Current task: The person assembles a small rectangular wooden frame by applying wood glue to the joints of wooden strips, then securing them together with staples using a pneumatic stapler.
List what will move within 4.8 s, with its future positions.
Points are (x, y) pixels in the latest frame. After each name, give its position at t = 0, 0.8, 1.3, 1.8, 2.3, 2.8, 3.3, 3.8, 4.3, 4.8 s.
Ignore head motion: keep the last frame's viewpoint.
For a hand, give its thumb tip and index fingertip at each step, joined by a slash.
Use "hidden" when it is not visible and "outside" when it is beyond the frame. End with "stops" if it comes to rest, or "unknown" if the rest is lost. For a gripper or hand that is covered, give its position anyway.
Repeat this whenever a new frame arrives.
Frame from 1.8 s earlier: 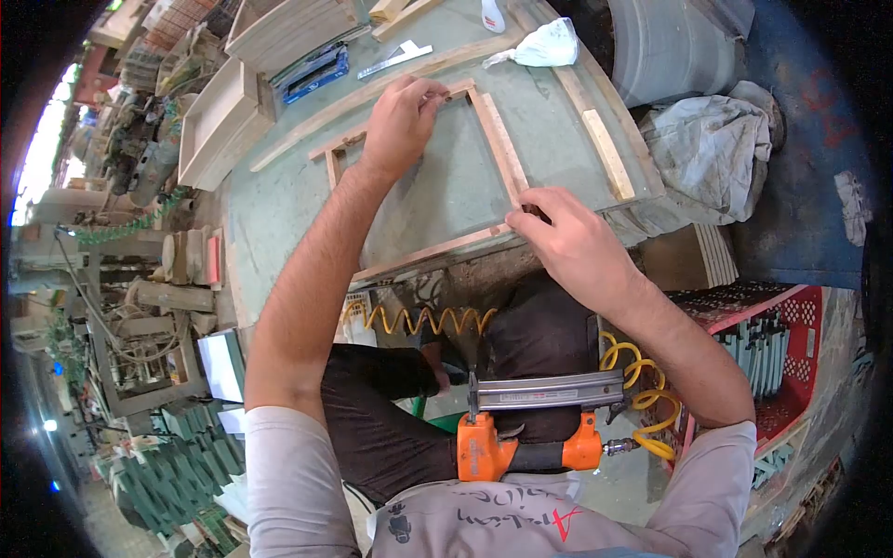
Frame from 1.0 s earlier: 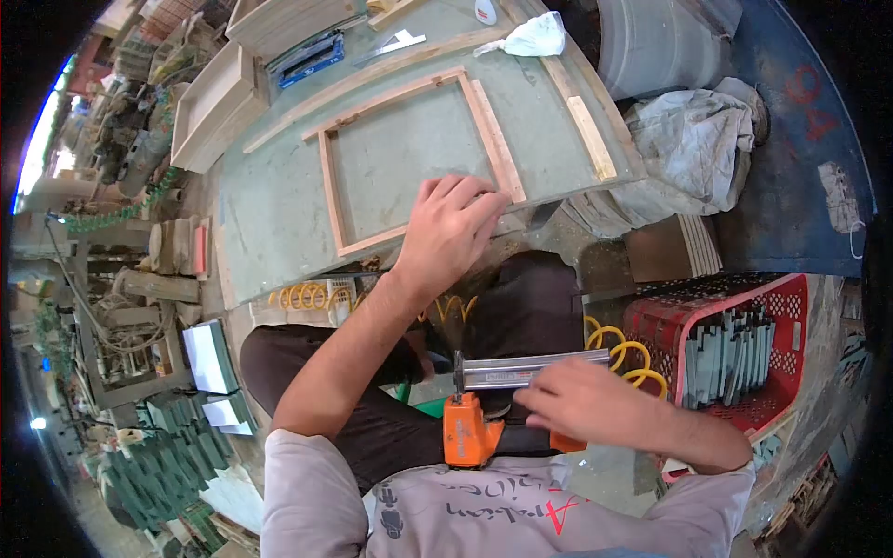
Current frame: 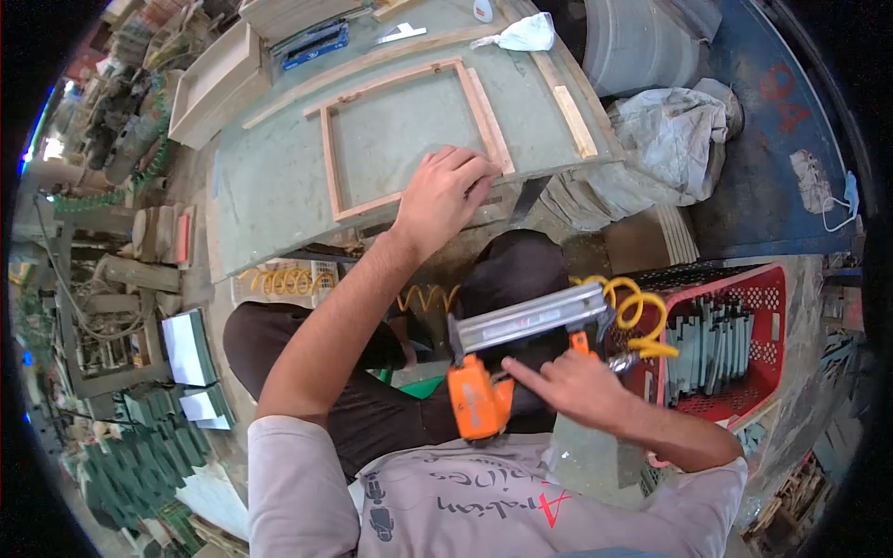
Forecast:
orange pneumatic stapler: (516, 361) (558, 246) (558, 246) (558, 246) (564, 268) (518, 382) (509, 380) (507, 379) (508, 379) (500, 380)
left hand: (485, 181)/(490, 171) (487, 180)/(490, 172) (487, 178)/(492, 168) (484, 179)/(488, 162) (483, 182)/(486, 166) (408, 150)/(409, 121) (335, 235)/(312, 210) (331, 229)/(303, 211) (333, 228)/(309, 213) (335, 230)/(321, 214)
right hand: (552, 390)/(510, 362) (602, 286)/(562, 233) (602, 284)/(562, 234) (604, 281)/(563, 234) (606, 297)/(568, 258) (555, 415)/(515, 381) (545, 429)/(503, 380) (540, 431)/(498, 363) (541, 429)/(496, 362) (531, 437)/(495, 365)

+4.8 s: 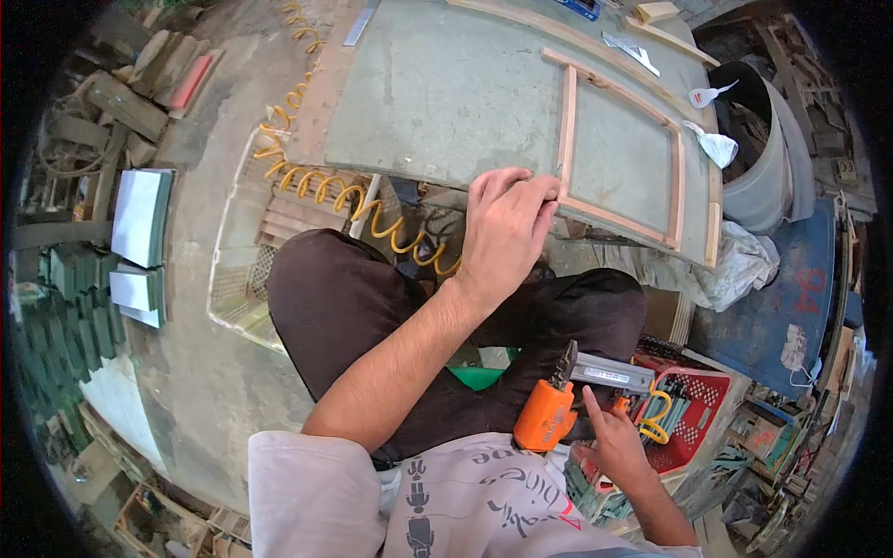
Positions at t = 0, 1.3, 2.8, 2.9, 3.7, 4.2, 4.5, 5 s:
right hand: (581, 451)/(589, 388) (565, 184)/(571, 195) (562, 183)/(569, 195) (562, 182)/(571, 196) (615, 413)/(627, 389) (617, 184)/(621, 148) (565, 99)/(576, 70) (574, 98)/(584, 67)

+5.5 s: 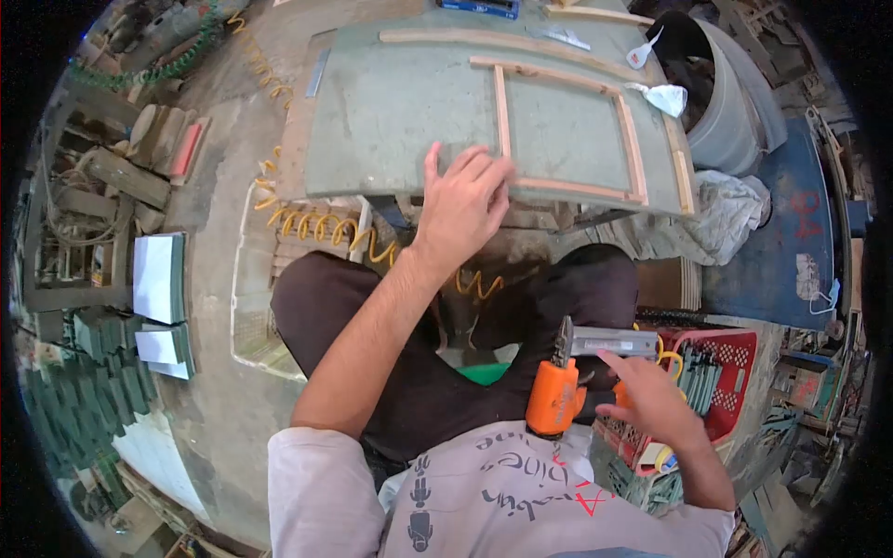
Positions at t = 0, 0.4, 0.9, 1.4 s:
orange pneumatic stapler: (582, 378) (581, 375) (558, 281) (553, 263)
right hand: (606, 412)/(605, 353) (602, 415)/(592, 358) (585, 334)/(564, 271) (581, 315)/(556, 251)

